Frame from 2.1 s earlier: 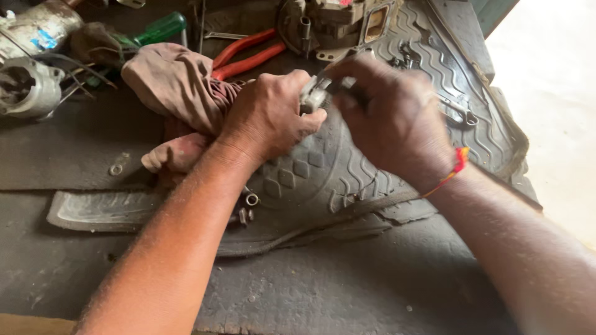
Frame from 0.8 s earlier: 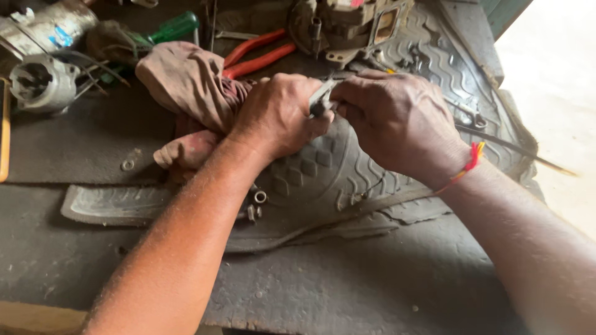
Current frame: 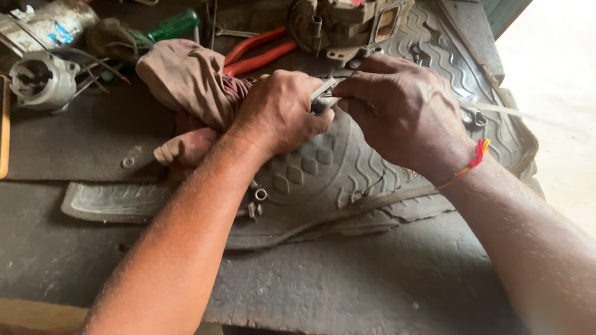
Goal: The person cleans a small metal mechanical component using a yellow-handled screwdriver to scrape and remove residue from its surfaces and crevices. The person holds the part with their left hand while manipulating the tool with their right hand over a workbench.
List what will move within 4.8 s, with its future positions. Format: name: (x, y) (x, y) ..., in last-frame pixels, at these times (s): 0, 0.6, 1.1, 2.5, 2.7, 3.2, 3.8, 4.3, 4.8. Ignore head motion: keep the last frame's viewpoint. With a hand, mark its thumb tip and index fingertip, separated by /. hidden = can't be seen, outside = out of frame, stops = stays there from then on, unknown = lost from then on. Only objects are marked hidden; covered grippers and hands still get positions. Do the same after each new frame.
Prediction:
hacksaw blade: (463, 105) (470, 93) (477, 96) (484, 110) (468, 122) (467, 137) (461, 131) (453, 129) (458, 134)
left hand: (345, 112)/(311, 102) (339, 109)/(312, 106) (348, 121)/(316, 105) (342, 122)/(311, 107) (342, 117)/(313, 102) (331, 120)/(321, 102) (350, 120)/(318, 102) (341, 117)/(318, 102) (331, 116)/(316, 102)
right hand: (344, 100)/(336, 90) (347, 103)/(339, 98) (348, 113)/(342, 119) (360, 102)/(353, 93) (345, 116)/(339, 106) (347, 122)/(339, 111) (336, 122)/(332, 112) (338, 118)/(332, 112) (342, 117)/(334, 110)

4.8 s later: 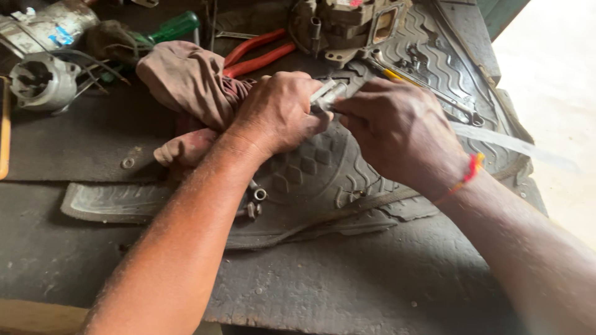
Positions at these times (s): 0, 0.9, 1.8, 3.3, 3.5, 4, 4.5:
hacksaw blade: (458, 130) (454, 124) (455, 121) (463, 141) (462, 145) (474, 146) (380, 101)
left hand: (331, 113)/(317, 99) (333, 116)/(320, 102) (334, 116)/(314, 104) (333, 123)/(320, 103) (339, 124)/(322, 100) (342, 127)/(318, 97) (334, 130)/(337, 77)
right hand: (342, 113)/(334, 107) (338, 109)/(334, 100) (345, 111)/(338, 100) (350, 117)/(346, 106) (345, 119)/(341, 109) (353, 111)/(347, 110) (372, 104)/(360, 78)

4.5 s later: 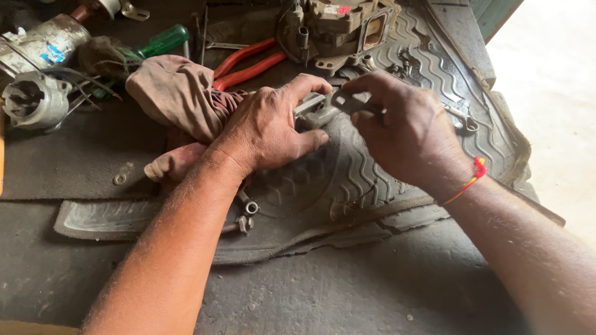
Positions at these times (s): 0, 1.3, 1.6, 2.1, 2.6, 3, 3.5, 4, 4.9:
small gray metal component: (316, 110) (311, 105) (309, 106) (331, 100) (322, 99) (311, 92) (318, 97) (322, 101) (323, 106)
hacksaw blade: (368, 109) (353, 113) (360, 106) (481, 180) (464, 181) (372, 99) (470, 152) (468, 132) (479, 124)
left hand: (324, 139)/(325, 86) (322, 121)/(310, 91) (322, 132)/(310, 87) (328, 140)/(318, 74) (306, 99)/(321, 89) (305, 88)/(311, 98) (324, 120)/(302, 109) (325, 123)/(317, 104) (328, 128)/(318, 109)
right hand: (360, 113)/(347, 87) (335, 116)/(325, 90) (344, 115)/(332, 90) (351, 124)/(354, 105) (330, 142)/(328, 116) (371, 109)/(363, 88) (354, 99)/(346, 88) (359, 104)/(353, 101) (361, 104)/(356, 98)

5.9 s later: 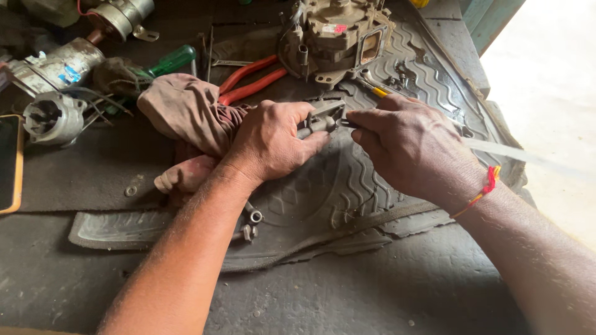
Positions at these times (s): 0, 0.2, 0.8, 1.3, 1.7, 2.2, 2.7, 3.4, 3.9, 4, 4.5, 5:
small gray metal component: (323, 118) (322, 120) (321, 116) (322, 120) (321, 119) (323, 116) (322, 114) (318, 114) (322, 117) (325, 121) (312, 122) (300, 131)
hacksaw blade: (473, 144) (472, 143) (470, 138) (474, 156) (465, 134) (473, 134) (464, 138) (477, 144) (471, 145) (469, 145) (472, 144) (460, 148)
left hand: (328, 136)/(321, 120) (327, 135)/(320, 123) (328, 131)/(320, 122) (317, 132)/(317, 126) (315, 142)/(315, 120) (328, 139)/(312, 127) (329, 141)/(308, 128) (320, 134)/(311, 124) (333, 143)/(325, 120) (329, 147)/(324, 122) (312, 116)/(309, 111) (307, 106)/(302, 95)
right hand: (358, 134)/(353, 119) (351, 132)/(349, 122) (342, 146)/(344, 143) (357, 128)/(361, 130) (350, 120)/(350, 115) (359, 125)/(363, 140) (349, 118)/(350, 119) (343, 136)/(344, 142) (364, 103)/(361, 95) (359, 110)/(352, 91) (363, 138)/(352, 129) (355, 124)/(351, 111)

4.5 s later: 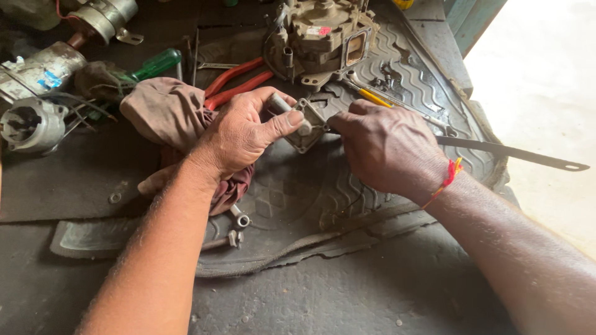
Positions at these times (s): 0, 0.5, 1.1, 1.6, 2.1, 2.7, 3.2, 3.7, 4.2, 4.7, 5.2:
small gray metal component: (300, 124) (288, 134) (289, 134) (290, 135) (289, 134) (290, 132) (289, 134) (289, 134) (291, 137) (288, 135) (287, 139)
hacksaw blade: (456, 142) (443, 147) (443, 161) (430, 165) (423, 161) (418, 157) (420, 161) (430, 164) (428, 158) (428, 145) (429, 142)
left hand: (300, 118)/(297, 113) (294, 109)/(290, 98) (295, 105)/(289, 103) (293, 105)/(290, 104) (291, 102)/(288, 98) (289, 103)/(289, 98) (288, 106)/(290, 102) (298, 108)/(290, 105) (307, 112)/(293, 111) stops
right hand: (350, 139)/(340, 130) (342, 126)/(338, 112) (330, 153)/(308, 139) (317, 145)/(307, 134) (312, 139)/(309, 132) (317, 135)/(308, 124) (318, 139)/(308, 129) (323, 148)/(306, 133) (321, 136)/(309, 126) (323, 138)/(311, 136) (322, 134)/(307, 130)

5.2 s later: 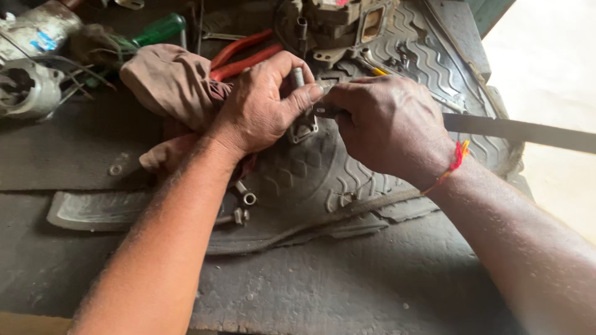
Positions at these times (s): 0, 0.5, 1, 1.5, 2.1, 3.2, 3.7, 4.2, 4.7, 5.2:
hacksaw blade: (461, 124) (453, 169) (399, 174) stops
yellow-handled screwdriver: (400, 81) (400, 81) (400, 81) (384, 84) (376, 94) (372, 81) (362, 73) (388, 60) (359, 72) (355, 86)
left hand: (322, 89)/(307, 84) (309, 78)/(299, 78) (313, 80)/(304, 81) (314, 81)/(303, 83) (315, 81)/(304, 84) (309, 84)/(301, 82) (312, 83)/(304, 78) stops
right hand: (341, 113)/(324, 108) (319, 175)/(302, 156) (392, 95)/(400, 84) (396, 87)/(402, 92) (382, 106)/(395, 109) (339, 104)/(346, 94) (341, 100)/(346, 89) (361, 78)/(368, 67) (338, 94)/(347, 83) (331, 109)/(344, 99)

